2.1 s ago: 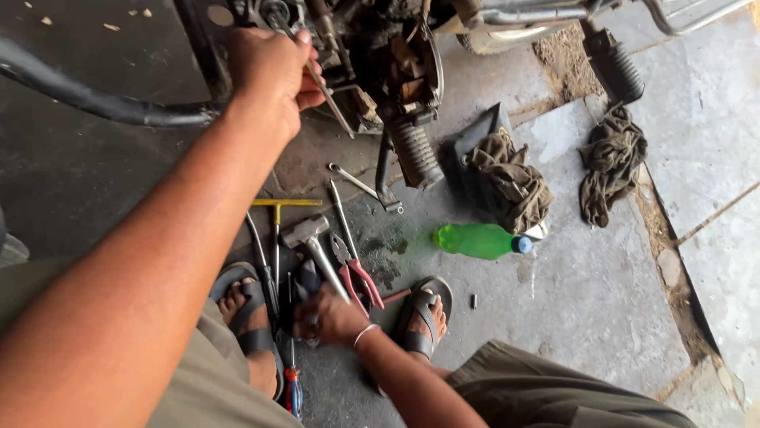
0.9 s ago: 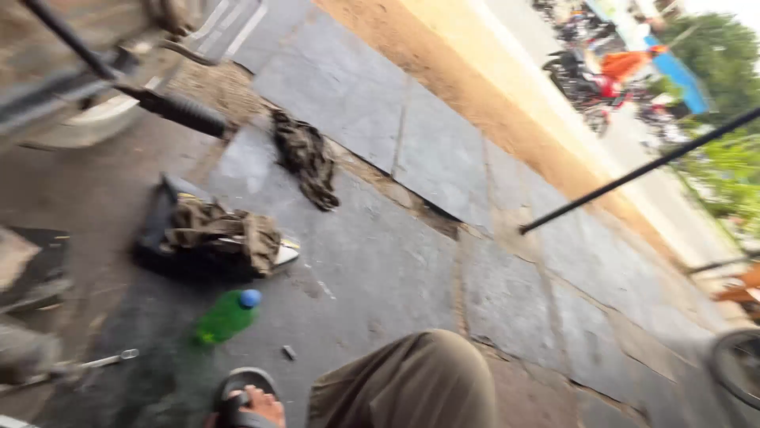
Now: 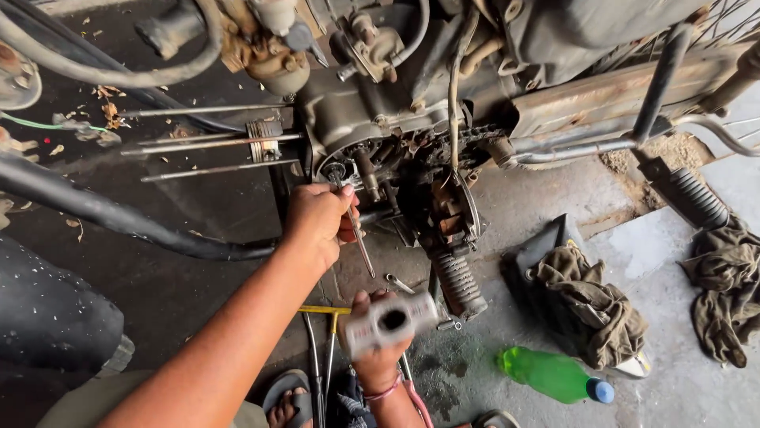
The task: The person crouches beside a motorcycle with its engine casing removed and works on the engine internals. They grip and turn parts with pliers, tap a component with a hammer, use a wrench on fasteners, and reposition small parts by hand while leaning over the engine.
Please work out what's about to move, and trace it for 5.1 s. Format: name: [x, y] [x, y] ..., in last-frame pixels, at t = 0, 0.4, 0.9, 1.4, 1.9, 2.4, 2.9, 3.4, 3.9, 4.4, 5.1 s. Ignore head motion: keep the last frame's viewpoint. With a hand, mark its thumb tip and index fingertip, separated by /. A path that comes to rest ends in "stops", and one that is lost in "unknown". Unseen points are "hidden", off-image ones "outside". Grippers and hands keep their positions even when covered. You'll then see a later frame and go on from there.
steel-handled hammer: [389, 331] [373, 297] [375, 299] [374, 297] [363, 342] [370, 354] [370, 386] stops
slim silver wrench: [356, 232] [356, 225] [356, 226] [352, 224] [342, 215] [332, 203] [337, 224] [343, 204] [344, 207] [346, 201] [401, 334]
left hand: [353, 185]/[353, 202] [350, 181]/[350, 196] [350, 184]/[352, 198] [348, 176]/[350, 193] [354, 198]/[359, 193] [341, 205]/[344, 204] [364, 206]/[334, 225] [347, 219]/[329, 215] [309, 204]/[319, 167] [300, 198]/[333, 170] [302, 195]/[334, 162]
right hand: [355, 308]/[367, 295] [359, 301]/[371, 290] [355, 305]/[358, 292] [357, 293]/[362, 284] [356, 351]/[364, 350] [362, 362]/[374, 364] [354, 251]/[345, 240] [358, 226]/[358, 219] [357, 231]/[361, 235] [353, 215]/[358, 219] [410, 345]/[415, 348]

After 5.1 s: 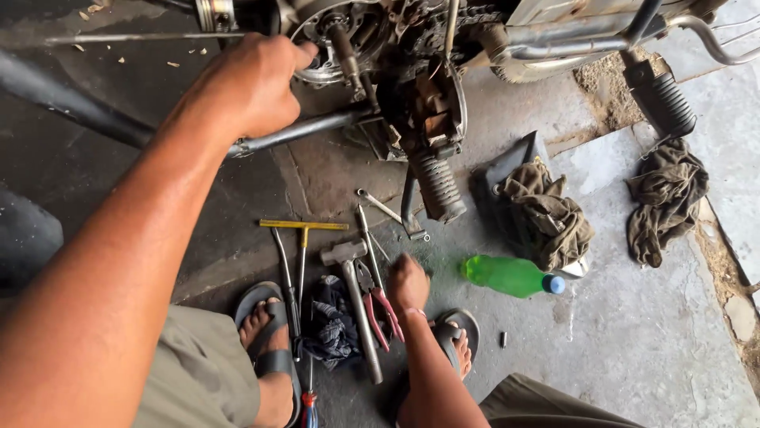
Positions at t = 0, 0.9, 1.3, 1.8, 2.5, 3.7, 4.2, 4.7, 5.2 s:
slim silver wrench: [384, 253] [393, 275] stops
red-handled pliers: [374, 297] [376, 294] [362, 278] [365, 128] [335, 26] hidden [342, 110] [343, 118] [349, 110]
left hand: [276, 87]/[315, 45] [271, 94]/[312, 41] [268, 100]/[317, 49] [277, 93]/[316, 45] [271, 94]/[290, 79] [367, 71]/[359, 102] [383, 121]/[372, 117] [375, 129]/[355, 128] [378, 131]/[371, 126]
right hand: [392, 264]/[396, 266] [372, 327]/[392, 289] [362, 294]/[353, 298] [425, 173]/[380, 128] [333, 58]/outside [362, 130]/[393, 103] [359, 159]/[388, 137] [345, 161]/[373, 149] [340, 162]/[377, 138]

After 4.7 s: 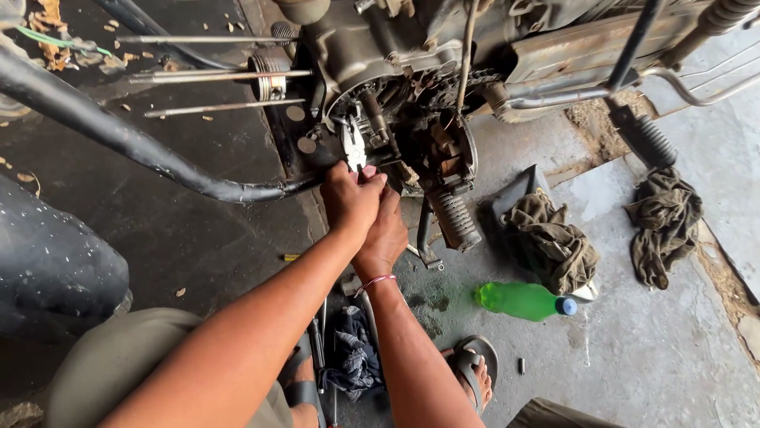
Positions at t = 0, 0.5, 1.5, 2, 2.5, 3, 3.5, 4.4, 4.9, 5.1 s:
red-handled pliers: [359, 166] [362, 163] [367, 165] [368, 170] [368, 171] [361, 171] [362, 179] [370, 177] [378, 166] [374, 168]
left hand: [384, 174]/[366, 174] [388, 176]/[381, 172] [394, 166]/[390, 170] [395, 181]/[388, 187] [386, 188]/[384, 191] [374, 191]/[377, 200] [384, 185]/[372, 197] [386, 202]/[381, 191] [399, 184]/[397, 193] [393, 182]/[391, 194]
right hand: [358, 202]/[382, 191] [355, 204]/[387, 182] [361, 207]/[374, 177] [357, 224]/[375, 180] [355, 227]/[362, 206] [356, 236]/[357, 218] [356, 230]/[356, 219] [378, 233]/[377, 226] [393, 226]/[390, 215] [379, 219]/[384, 217]

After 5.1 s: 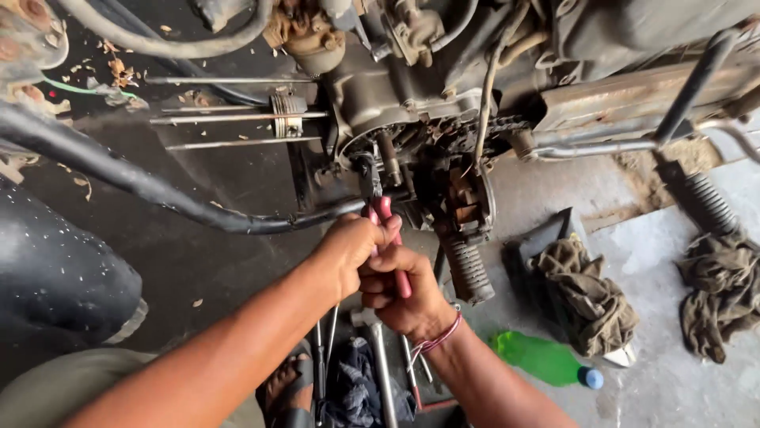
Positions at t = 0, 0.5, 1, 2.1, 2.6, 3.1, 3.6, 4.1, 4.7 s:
red-handled pliers: [378, 204] [364, 213] [359, 217] [353, 178] [338, 204] [354, 196] [384, 232] [369, 323] [364, 320]
left hand: [398, 219]/[394, 231] [383, 231]/[376, 251] [387, 229]/[372, 232] [393, 176]/[387, 190] [364, 217]/[349, 222] [367, 222]/[373, 204] [397, 263]/[383, 233] [362, 200]/[353, 173] [343, 155]/[349, 158]
right hand: [376, 258]/[383, 255] [364, 273]/[361, 267] [339, 264]/[357, 255] [354, 236]/[387, 226] [335, 246]/[309, 242] [343, 223]/[360, 225] [349, 278]/[363, 239] [364, 347]/[363, 337] [361, 346]/[360, 344]

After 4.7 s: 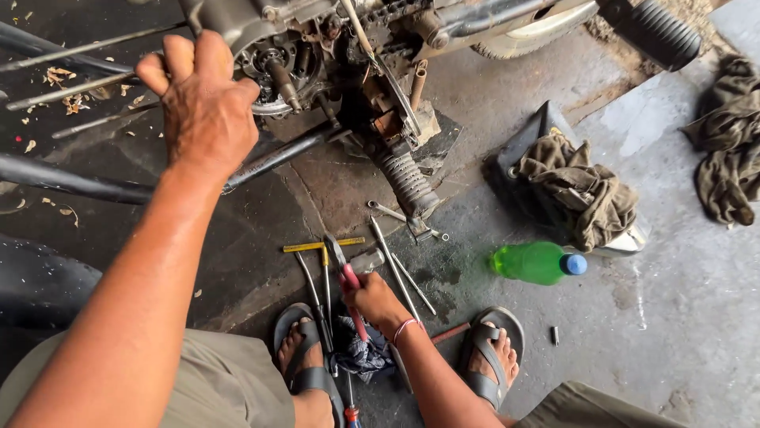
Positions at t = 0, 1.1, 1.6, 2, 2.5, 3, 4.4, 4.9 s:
red-handled pliers: [347, 273] [307, 135] [305, 134] [303, 138] [304, 137] [305, 137] [295, 143] [304, 140]
left hand: [236, 100]/[247, 102] [317, 154]/[323, 153] [312, 147]/[320, 150] [309, 149]/[318, 146] [308, 147]/[322, 144] [306, 149]/[320, 145] [318, 149]/[317, 161] [333, 124]/[330, 155]
right hand: [347, 300]/[348, 298] [314, 165]/[336, 129] [310, 164]/[333, 125] [308, 171]/[333, 131] [318, 183]/[344, 140] [317, 188]/[342, 141] [305, 202]/[303, 196] [310, 194]/[314, 184]

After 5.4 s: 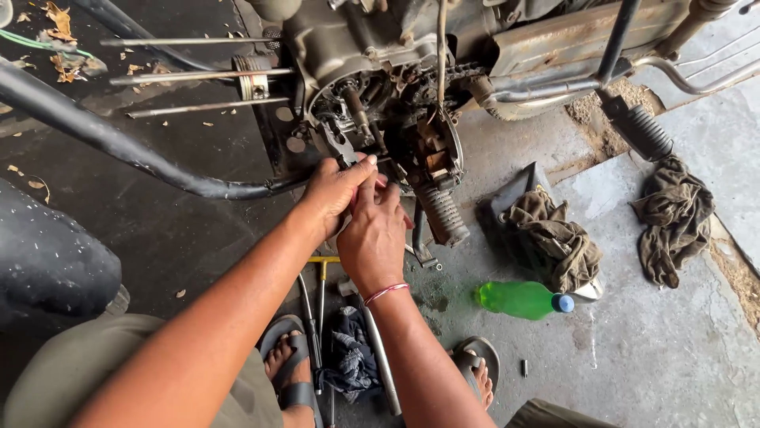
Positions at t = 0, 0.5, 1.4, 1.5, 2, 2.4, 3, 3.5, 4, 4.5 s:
red-handled pliers: [350, 162] [347, 158] [329, 170] [324, 171] [331, 188] [328, 196] [338, 173] [349, 200] [359, 223] [323, 191]
left hand: [372, 160]/[374, 166] [365, 153]/[375, 165] [346, 184]/[334, 180] [349, 186]/[325, 182] [347, 200]/[318, 184] [345, 209]/[335, 206] [361, 188]/[357, 187] [373, 202]/[357, 211] [345, 144]/[351, 126] [332, 181]/[324, 193]
right hand: [356, 214]/[372, 166] [352, 208]/[370, 158] [326, 226]/[321, 215] [321, 229]/[320, 219] [324, 228]/[317, 217] [324, 246]/[323, 240] [338, 209]/[345, 205] [350, 242]/[352, 231] [352, 260]/[347, 250] [303, 236]/[303, 229]

